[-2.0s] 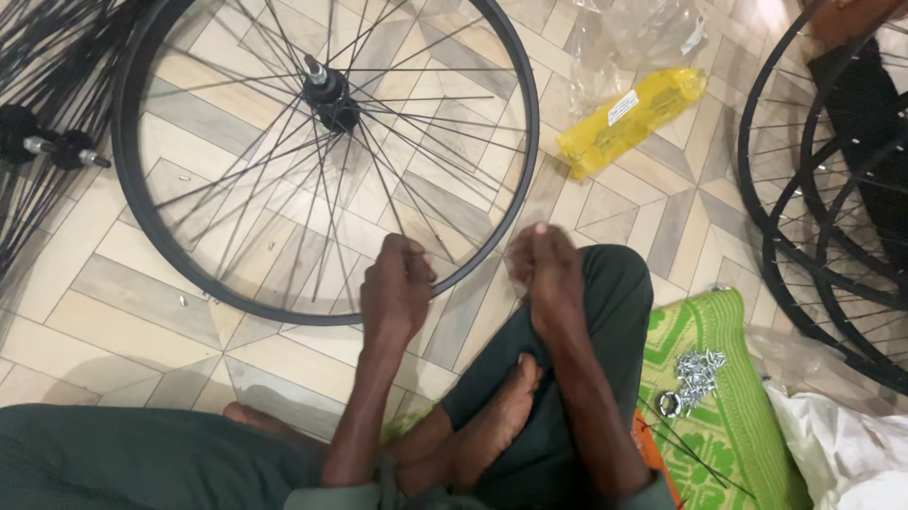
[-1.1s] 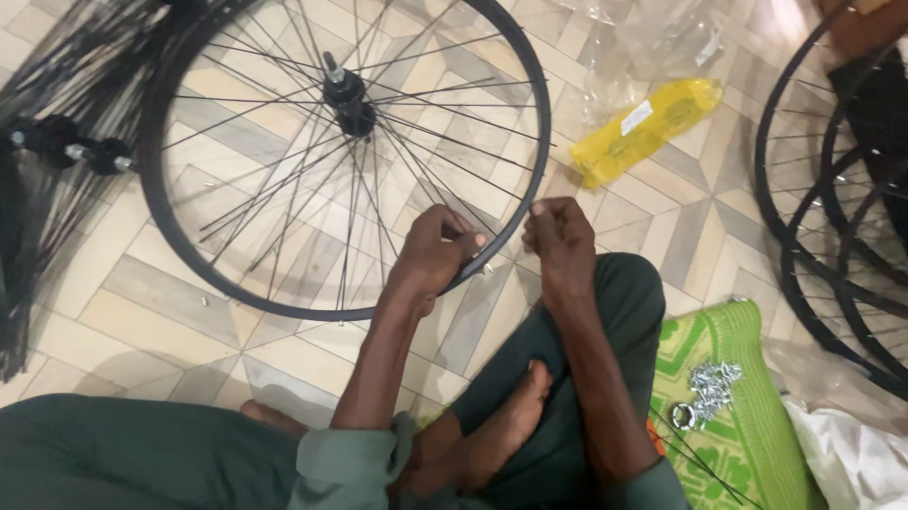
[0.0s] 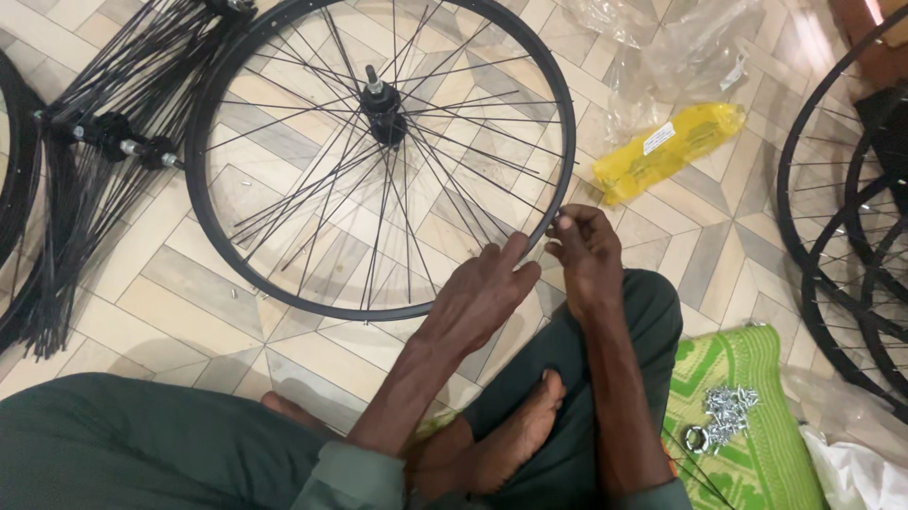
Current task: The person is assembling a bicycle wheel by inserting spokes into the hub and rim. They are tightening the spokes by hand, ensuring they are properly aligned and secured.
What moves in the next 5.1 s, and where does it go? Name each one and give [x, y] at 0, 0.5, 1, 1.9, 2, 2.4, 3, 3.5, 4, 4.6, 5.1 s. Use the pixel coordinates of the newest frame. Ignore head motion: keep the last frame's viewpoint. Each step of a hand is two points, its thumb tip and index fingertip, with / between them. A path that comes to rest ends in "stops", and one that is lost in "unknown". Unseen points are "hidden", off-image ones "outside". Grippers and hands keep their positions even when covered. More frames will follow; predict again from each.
left hand: [507, 291]/[515, 280] [504, 289]/[520, 263] [500, 293]/[512, 282] [521, 274]/[538, 223] [509, 267]/[529, 224] [472, 267]/[457, 247] [504, 293]/[517, 277] [505, 284]/[525, 269] [499, 290]/[518, 273] [526, 279]/[523, 267] [465, 259]/[447, 239]
right hand: [566, 220]/[562, 218] [559, 218]/[553, 230] [567, 217]/[550, 233] [550, 237]/[532, 252] [547, 232]/[537, 245] [562, 211]/[557, 214] [571, 199]/[560, 211] [560, 205]/[555, 214] [571, 210]/[556, 222] [555, 217]/[543, 232] [558, 218]/[546, 230]

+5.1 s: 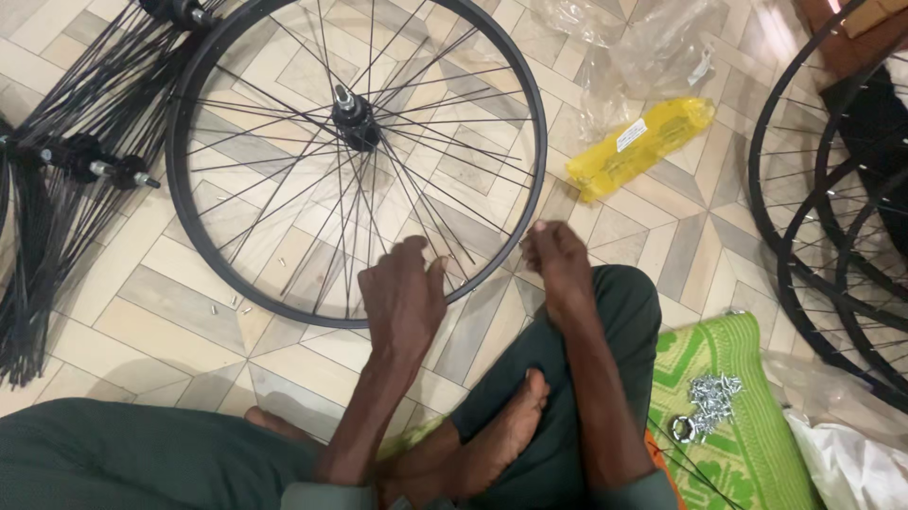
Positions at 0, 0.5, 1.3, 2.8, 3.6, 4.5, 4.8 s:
left hand: [444, 262]/[426, 243] [484, 246]/[470, 262] [481, 236]/[465, 250] [491, 284]/[507, 267] [491, 281]/[508, 264] [522, 243]/[513, 214] [464, 306]/[490, 279]
right hand: [536, 216]/[526, 229] [542, 211]/[535, 216] [532, 203]/[528, 213] [552, 207]/[547, 209] [543, 205]/[539, 212] [538, 228]/[525, 233] [528, 224]/[531, 220]

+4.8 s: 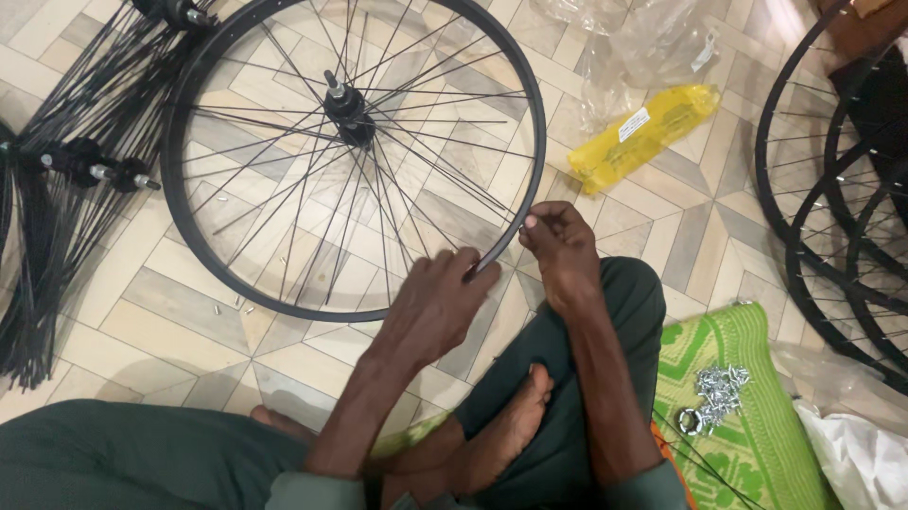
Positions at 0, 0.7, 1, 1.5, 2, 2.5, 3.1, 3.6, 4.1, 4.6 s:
left hand: [465, 301]/[492, 274] [484, 275]/[496, 262] [488, 275]/[498, 259] [486, 270]/[494, 260] [488, 267]/[499, 256] [494, 257]/[509, 234] [456, 301]/[488, 265] [466, 289]/[485, 268] [469, 288]/[481, 276] [479, 280]/[478, 252]
right hand: [529, 216]/[532, 212] [540, 198]/[536, 207] [539, 199]/[531, 213] [535, 205]/[537, 204] [550, 207]/[551, 205] [534, 210]/[518, 220] [534, 218]/[522, 202] [529, 216]/[522, 228] [522, 222]/[526, 223] [533, 224]/[531, 226]

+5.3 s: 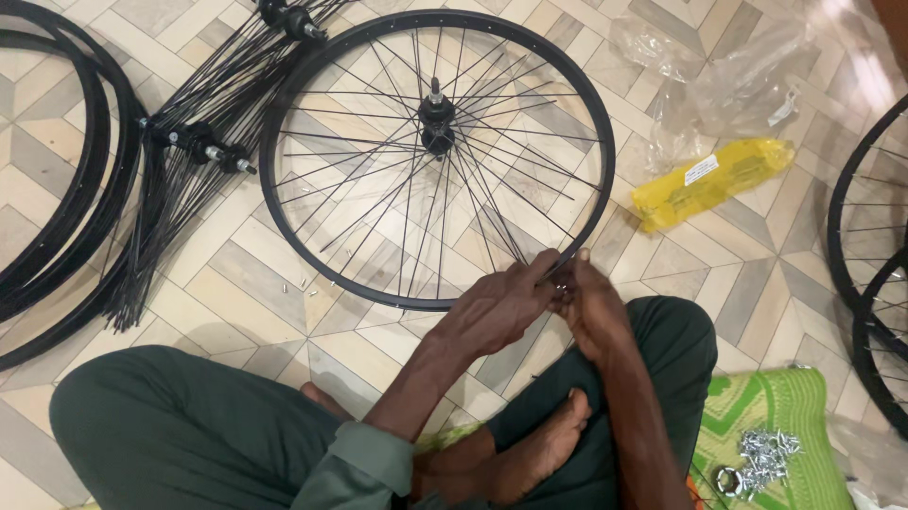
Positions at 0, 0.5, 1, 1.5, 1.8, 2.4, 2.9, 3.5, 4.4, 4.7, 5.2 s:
black bicycle wheel with hub and loose spokes: [437, 142] [437, 139] [440, 137] [440, 135] [442, 136] [439, 137] [444, 137] [446, 137] [445, 135] [448, 130] [452, 128]
left hand: [530, 306]/[543, 291] [520, 293]/[537, 268] [544, 281]/[533, 279] [512, 298]/[523, 273] [503, 303]/[489, 268] [433, 322]/[459, 296] [476, 299]/[468, 301] [562, 267]/[556, 267] [511, 228]/[505, 224] [495, 213]/[486, 180] [481, 177]/[442, 131]
right hand: [584, 253]/[551, 267] [573, 254]/[547, 267] [570, 261]/[551, 281] [576, 258]/[579, 256] [588, 269]/[592, 260] [562, 274]/[548, 260] [573, 257]/[556, 251] [579, 257]/[574, 234] [599, 242]/[592, 230] [566, 254]/[568, 237] [542, 257]/[561, 237]

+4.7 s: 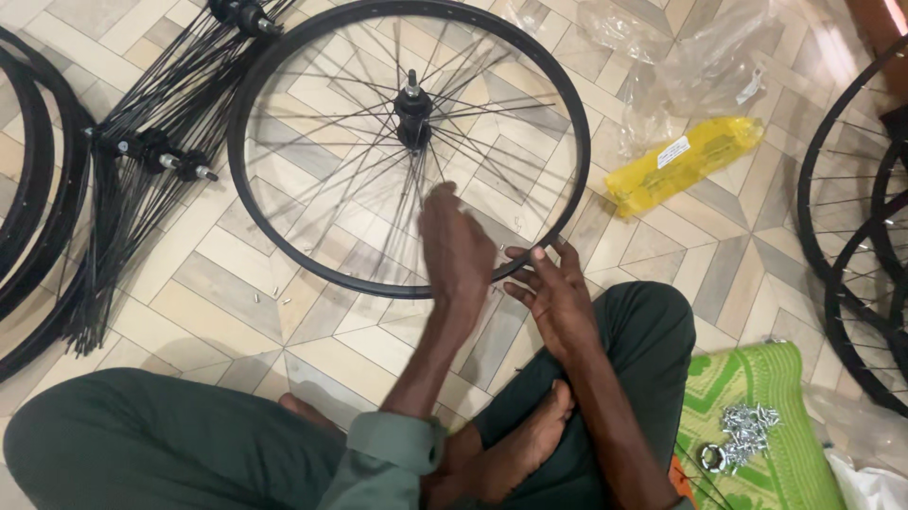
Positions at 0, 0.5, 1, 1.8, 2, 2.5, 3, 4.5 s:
black bicycle wheel with hub and loose spokes: [411, 132] [415, 129] [427, 133] [419, 157] stops
left hand: [466, 214]/[454, 181] [448, 178]/[404, 133] [416, 146]/[393, 103] [437, 226]/[402, 185] [450, 215]/[458, 210] [467, 222]/[460, 219] [396, 200]/[380, 165] [435, 182]/[449, 187]
right hand: [540, 252]/[542, 234] [516, 257]/[535, 235] [541, 277]/[553, 241] [559, 236]/[562, 220] stops

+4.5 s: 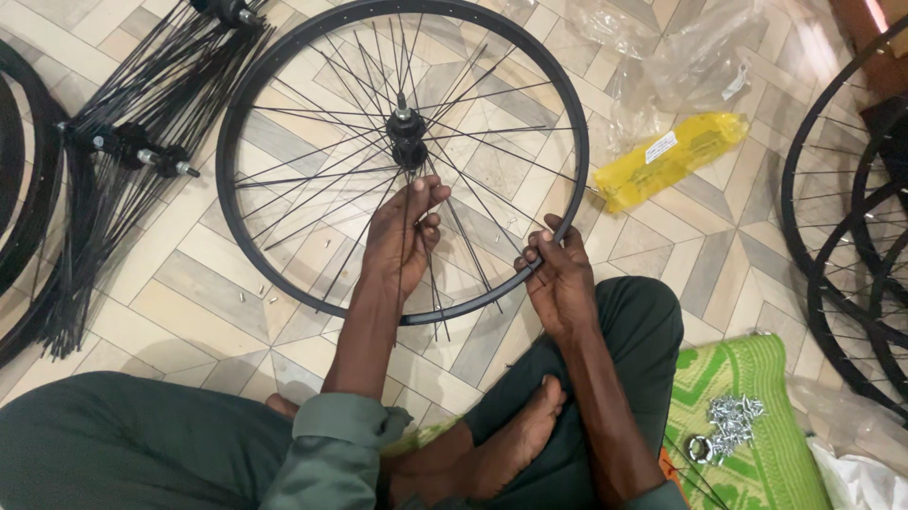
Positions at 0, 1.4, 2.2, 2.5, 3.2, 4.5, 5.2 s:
black bicycle wheel with hub and loose spokes: [407, 153] [402, 156] [393, 153] [384, 154] [388, 151] stops
left hand: [423, 177]/[438, 182] [522, 220]/[527, 242] [532, 198]/[537, 213] [530, 190]/[541, 215] [540, 189]/[552, 221] [531, 197]/[537, 226] [532, 196]/[538, 224]
right hand: [544, 233]/[547, 216] [555, 222]/[532, 217] [466, 224]/[473, 207] [467, 280]/[469, 250] [471, 255]/[482, 222] [573, 235]/[573, 224] [574, 237]/[576, 226]

